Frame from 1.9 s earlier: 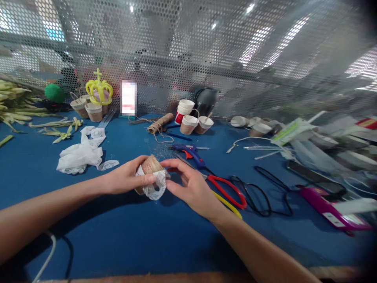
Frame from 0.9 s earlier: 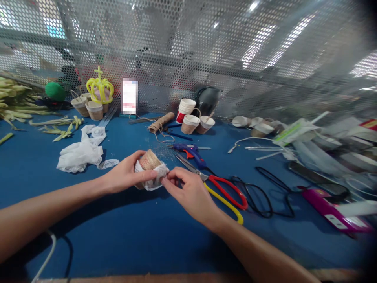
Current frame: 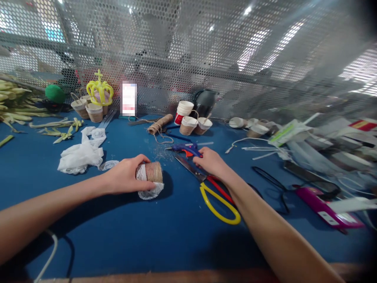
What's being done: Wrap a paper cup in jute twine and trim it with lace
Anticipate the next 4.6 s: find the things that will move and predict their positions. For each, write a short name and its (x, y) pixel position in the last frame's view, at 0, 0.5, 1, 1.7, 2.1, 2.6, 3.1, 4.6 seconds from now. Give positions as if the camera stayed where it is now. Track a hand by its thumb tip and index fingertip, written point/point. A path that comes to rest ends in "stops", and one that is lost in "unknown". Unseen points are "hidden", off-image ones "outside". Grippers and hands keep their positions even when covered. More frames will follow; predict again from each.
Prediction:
blue hot glue gun: (190, 150) (206, 156) (202, 173) (202, 172) (198, 168) (194, 167) stops
left hand: (155, 185)/(150, 165) (155, 180)/(152, 166) (154, 179)/(152, 166) (154, 178)/(152, 166) (154, 179)/(151, 166) (153, 176)/(150, 166) (154, 174)/(150, 166) (151, 177)/(151, 158)
right hand: (193, 159)/(193, 157) (193, 167)/(194, 174) (190, 183)/(202, 193) (190, 181)/(207, 193) (186, 178)/(199, 190) (185, 178)/(195, 190) (185, 178)/(192, 189) (185, 179)/(197, 189)

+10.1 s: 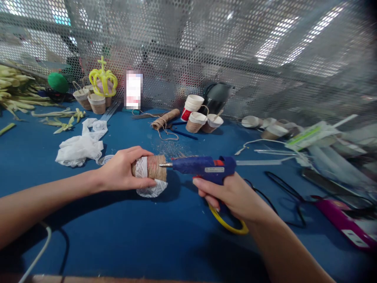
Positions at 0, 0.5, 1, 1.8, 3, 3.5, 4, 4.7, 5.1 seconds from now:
twine-wrapped paper cup: (152, 168) (152, 169) (152, 165) (150, 161) (147, 155) (148, 156) (158, 173) (158, 183) (159, 189)
white lace strip: (153, 189) (153, 190) (153, 185) (152, 180) (150, 172) (151, 170) (167, 176) (157, 169) (154, 177)
blue hot glue gun: (207, 167) (208, 167) (209, 170) (210, 170) (204, 146) (205, 152) stops
left hand: (154, 183)/(154, 158) (156, 183)/(155, 159) (156, 175)/(152, 163) (156, 170)/(150, 162) (152, 163)/(148, 152) (154, 161)/(151, 157) (159, 202)/(159, 157) (149, 158)/(145, 162) (144, 186)/(146, 174)
right hand: (190, 178)/(203, 193) (191, 177)/(202, 192) (191, 180)/(205, 198) (192, 180)/(206, 196) (202, 148)/(208, 157) (177, 170)/(169, 156) (175, 167)/(173, 171) (172, 178)/(170, 179) (170, 180)/(172, 184)

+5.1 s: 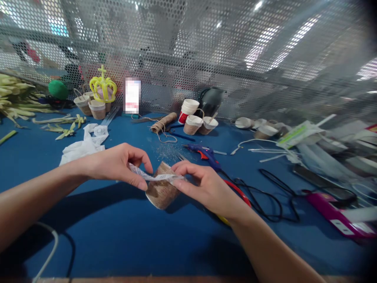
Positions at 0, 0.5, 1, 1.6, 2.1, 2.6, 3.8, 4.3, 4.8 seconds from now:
twine-wrapped paper cup: (163, 189) (162, 199) (161, 204) (159, 209) (160, 214) (159, 206) (156, 184) stops
white lace strip: (158, 178) (163, 178) (163, 183) (164, 187) (166, 188) (169, 181) (159, 165) (159, 168) (160, 169)
left hand: (149, 186)/(150, 175) (150, 168)/(145, 171) (151, 172)/(145, 174) (154, 177)/(147, 179) (156, 179)/(148, 181) (155, 166)/(161, 193) (155, 178)/(167, 174) (160, 181)/(163, 172) (164, 183)/(157, 170)
right hand: (173, 180)/(175, 183) (174, 190)/(177, 193) (174, 194)/(178, 197) (175, 199)/(178, 201) (177, 200)/(180, 204) (183, 196)/(181, 197) (181, 175)/(176, 179) (178, 178)/(173, 179) (174, 184)/(168, 179)

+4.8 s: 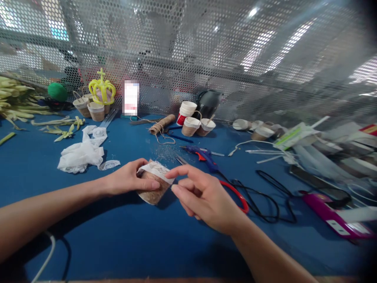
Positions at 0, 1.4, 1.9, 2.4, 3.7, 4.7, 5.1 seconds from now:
twine-wrapped paper cup: (155, 185) hidden (154, 179) (154, 179) (159, 173) (153, 166) (154, 166)
white lace strip: (158, 171) hidden (158, 160) (157, 160) (168, 181) (162, 183) (158, 183)
blue hot glue gun: (202, 153) (202, 153) (202, 153) (202, 153) (202, 153) (202, 154) (210, 138)
right hand: (171, 185)/(165, 180) (177, 188)/(165, 171) (179, 183)/(169, 170) (180, 176)/(176, 172) (171, 171)/(170, 172) (203, 158)/(204, 159) (206, 150)/(207, 150)

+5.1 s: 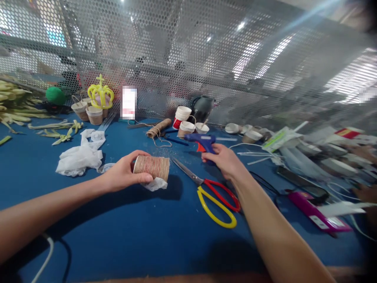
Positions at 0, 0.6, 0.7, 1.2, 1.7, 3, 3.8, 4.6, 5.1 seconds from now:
twine-wrapped paper cup: (152, 168) (145, 160) (145, 160) (146, 160) (146, 161) (146, 160) (146, 161) (147, 165) (147, 166)
white lace strip: (156, 184) (150, 172) (150, 173) (151, 174) (151, 174) (150, 173) (151, 176) (155, 180) (156, 181)
blue hot glue gun: (203, 141) (207, 167) (207, 169) (203, 172) (204, 169) (202, 169) (205, 168) (209, 163) (212, 166)
left hand: (154, 177)/(151, 160) (148, 160)/(143, 152) (148, 160)/(143, 152) (148, 160)/(144, 153) (148, 162)/(144, 154) (148, 156)/(145, 159) (148, 159)/(145, 157) (149, 171)/(142, 154) (148, 174)/(143, 153)
right hand: (200, 153)/(201, 153) (191, 178)/(195, 183) (190, 180)/(199, 189) (190, 180)/(191, 186) (190, 178)/(199, 189) (186, 178)/(195, 189) (189, 179)/(197, 189) (191, 174)/(202, 188) (194, 176)/(197, 182)

